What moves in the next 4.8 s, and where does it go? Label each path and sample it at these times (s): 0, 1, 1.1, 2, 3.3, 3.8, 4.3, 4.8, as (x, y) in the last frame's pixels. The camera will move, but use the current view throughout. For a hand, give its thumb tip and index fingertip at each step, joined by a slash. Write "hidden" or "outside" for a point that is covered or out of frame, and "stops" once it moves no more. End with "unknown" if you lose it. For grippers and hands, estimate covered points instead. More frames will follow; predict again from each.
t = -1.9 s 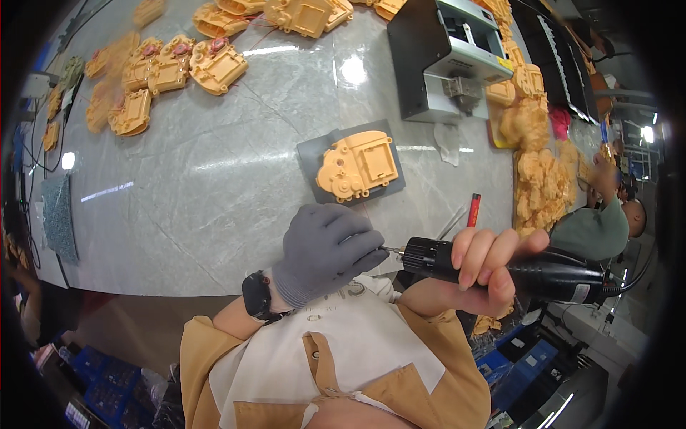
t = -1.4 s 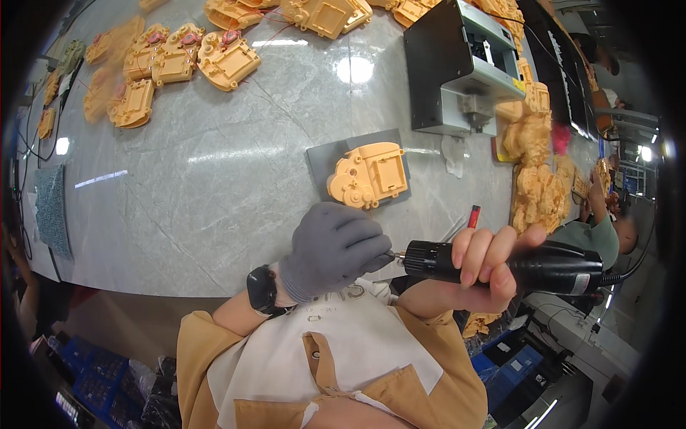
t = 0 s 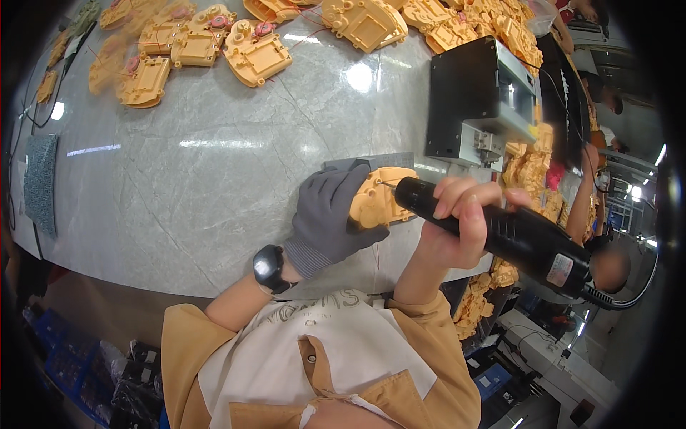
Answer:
black electric screwdriver: (498, 231) (494, 184) (514, 221) (560, 183) (511, 255) (508, 256) (501, 261) (529, 280)
orange plastic housing: (383, 197) (378, 202) (383, 195) (384, 193) (387, 196) (388, 192) (389, 192) (149, 315)
left hand: (379, 229)/(365, 170) (380, 227)/(376, 174) (377, 227)/(378, 176) (374, 225)/(375, 174) (378, 232)/(377, 174) (382, 216)/(378, 169) (382, 210)/(374, 158) (145, 328)/(140, 296)
right hand: (474, 205)/(520, 185) (425, 159)/(474, 140) (476, 194)/(524, 168) (541, 154)/(563, 156) (458, 224)/(509, 217) (463, 229)/(521, 207) (455, 233)/(505, 222) (534, 272)/(555, 256)

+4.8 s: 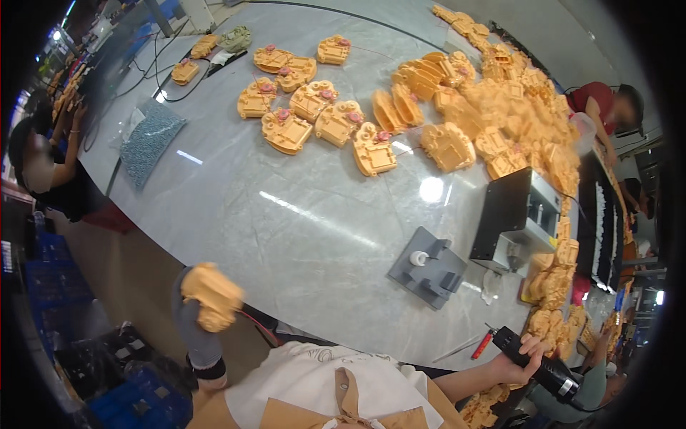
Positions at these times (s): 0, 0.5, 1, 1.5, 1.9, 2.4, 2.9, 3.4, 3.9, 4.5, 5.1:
black electric screwdriver: (534, 363) (512, 351) (509, 368) (514, 373) (509, 366) (510, 370) (567, 302) (547, 314) (566, 276) (508, 342) (498, 335)
orange plastic housing: (286, 131) (286, 131) (441, 285) (459, 296) (453, 277) (446, 290) (419, 283) (416, 284) (420, 285) stops
left hand: (202, 302)/(210, 279) (266, 149)/(271, 117) (438, 261)/(451, 249) (444, 314)/(482, 282) (450, 314)/(488, 286) (437, 312)/(472, 279) (412, 304)/(443, 272) (408, 308)/(428, 260) (409, 309)/(428, 259) (409, 308)/(430, 262) (410, 309)/(431, 265)
right hand: (539, 354)/(560, 343) (513, 345)/(534, 334) (507, 358)/(527, 348) (510, 360)/(530, 350) (507, 354)/(525, 346) (509, 358)/(529, 351) (562, 276)/(580, 278) (536, 286)/(561, 284) (557, 251)/(573, 254) (486, 320)/(524, 314) (460, 306)/(496, 306)

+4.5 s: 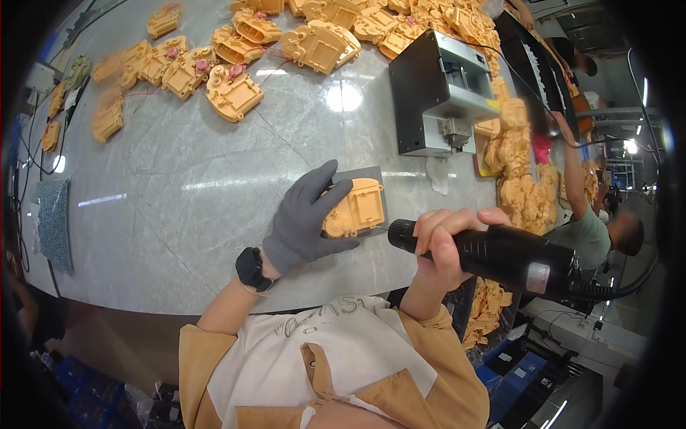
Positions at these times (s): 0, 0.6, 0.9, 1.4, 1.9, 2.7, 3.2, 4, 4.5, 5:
black electric screwdriver: (485, 251) (467, 246) (489, 247) (524, 160) (446, 259) (430, 249) (539, 154) (453, 185) (432, 157) (417, 151)
left hand: (353, 240)/(348, 181) (354, 240)/(351, 183) (354, 239)/(352, 187) (355, 240)/(346, 177) (356, 242)/(355, 184) (353, 237)/(356, 184) (355, 237)/(351, 182) (358, 237)/(341, 167) (353, 239)/(338, 171) (353, 234)/(342, 176)
right hand: (442, 232)/(491, 207) (402, 224)/(449, 209) (450, 227)/(499, 202) (497, 141)/(523, 132) (384, 246)/(435, 219) (360, 240)/(406, 220) (529, 134)/(545, 119) (388, 176)/(442, 134) (367, 152)/(410, 120) (361, 169)/(389, 131)

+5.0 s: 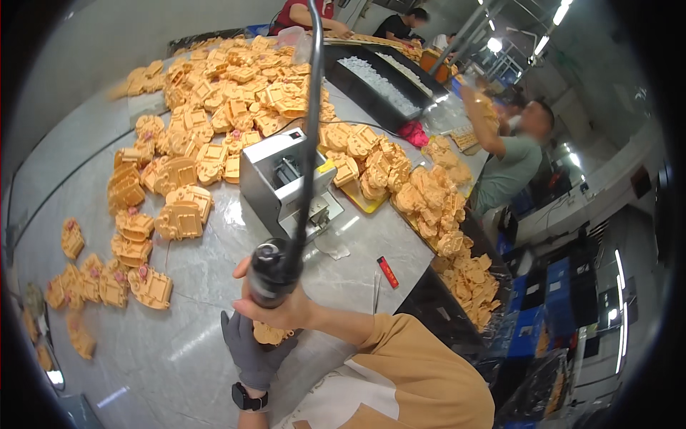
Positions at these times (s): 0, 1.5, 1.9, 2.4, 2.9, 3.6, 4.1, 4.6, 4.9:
black electric screwdriver: (272, 273) (385, 277) (399, 285) (403, 286) (407, 284) (395, 285) (400, 282) (381, 272) (375, 269)
orange plastic housing with red wire: (115, 284) (115, 284) (149, 305) (213, 346) (286, 326) (281, 323) (287, 315) (265, 311) (261, 294)
orange plastic housing with red motor: (150, 287) (150, 287) (182, 322) (242, 349) (183, 319) stops
left hand: (293, 338)/(254, 307) (96, 294)/(57, 278) (160, 308)/(134, 288) (237, 357)/(188, 323) (291, 338)/(266, 305) (333, 397)/(317, 357) (300, 330)/(277, 293) (279, 333)/(254, 296) (291, 333)/(252, 287)
right hand: (246, 312)/(244, 276) (360, 291)/(363, 262) (376, 292)/(380, 267) (385, 291)/(386, 264) (400, 282)/(401, 258) (384, 286)/(383, 261) (382, 288)/(383, 264) (361, 280)/(363, 257) (355, 279)/(359, 257)

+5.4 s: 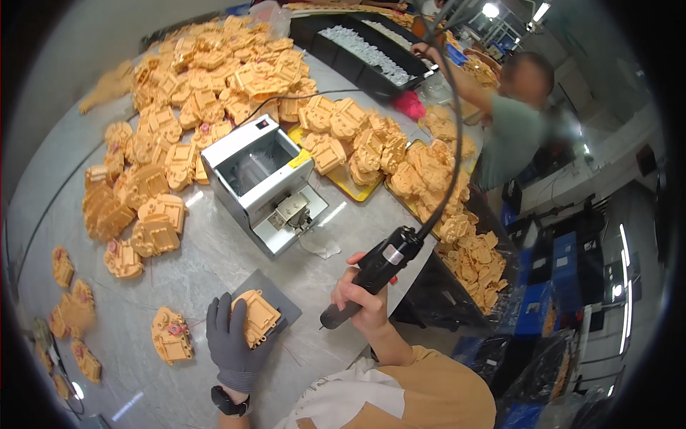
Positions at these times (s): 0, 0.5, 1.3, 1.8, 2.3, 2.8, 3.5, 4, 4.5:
black electric screwdriver: (372, 275) (336, 359) (392, 311) (401, 190) (342, 180) (340, 164) (306, 322) (293, 322) (294, 318)
orange plastic housing with red wire: (253, 317) (220, 312) (245, 306) (259, 314) (258, 317) (262, 315) stops
left hand: (272, 333)/(240, 302) (233, 325)/(199, 300) (263, 318)/(231, 301) (280, 334)/(236, 310) (279, 339)/(229, 309) (281, 338)/(234, 305) stops
right hand: (345, 289)/(349, 260) (323, 394)/(313, 361) (372, 337)/(373, 307) (368, 191)/(384, 161) (311, 198)/(326, 163) (303, 171)/(318, 141) (285, 325)/(279, 290) (273, 329)/(287, 293) (274, 324)/(272, 295)

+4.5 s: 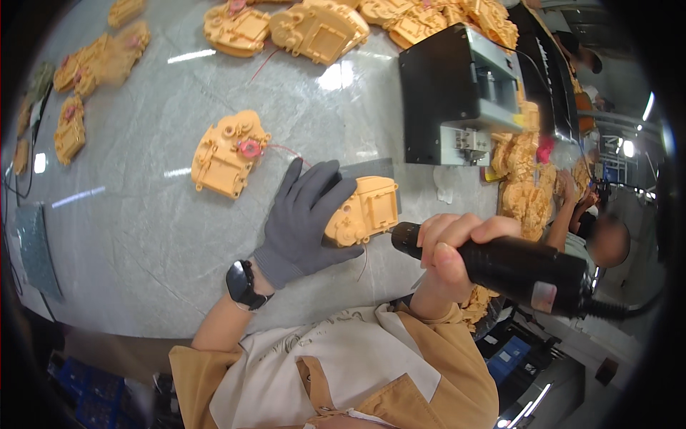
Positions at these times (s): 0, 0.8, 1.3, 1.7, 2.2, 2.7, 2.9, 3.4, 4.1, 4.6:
black electric screwdriver: (495, 264) (492, 302) (464, 300) (473, 293) (476, 294) (476, 294) (476, 295) (462, 305) (447, 310) (553, 179)
left hand: (357, 248)/(349, 180) (357, 250)/(351, 178) (358, 247)/(357, 188) (360, 255)/(351, 220) (355, 255)/(350, 245) (356, 254)/(354, 240) (359, 253)/(358, 223) (357, 243)/(359, 193) (353, 245)/(362, 194) (353, 245)/(353, 193)
right hand: (445, 249)/(486, 224) (462, 297)/(511, 275) (426, 294)/(480, 272) (448, 296)/(498, 268) (459, 300)/(503, 269) (465, 298)/(510, 264) (460, 296)/(504, 265) (422, 296)/(471, 268) (381, 288)/(442, 269) (534, 152)/(561, 146)

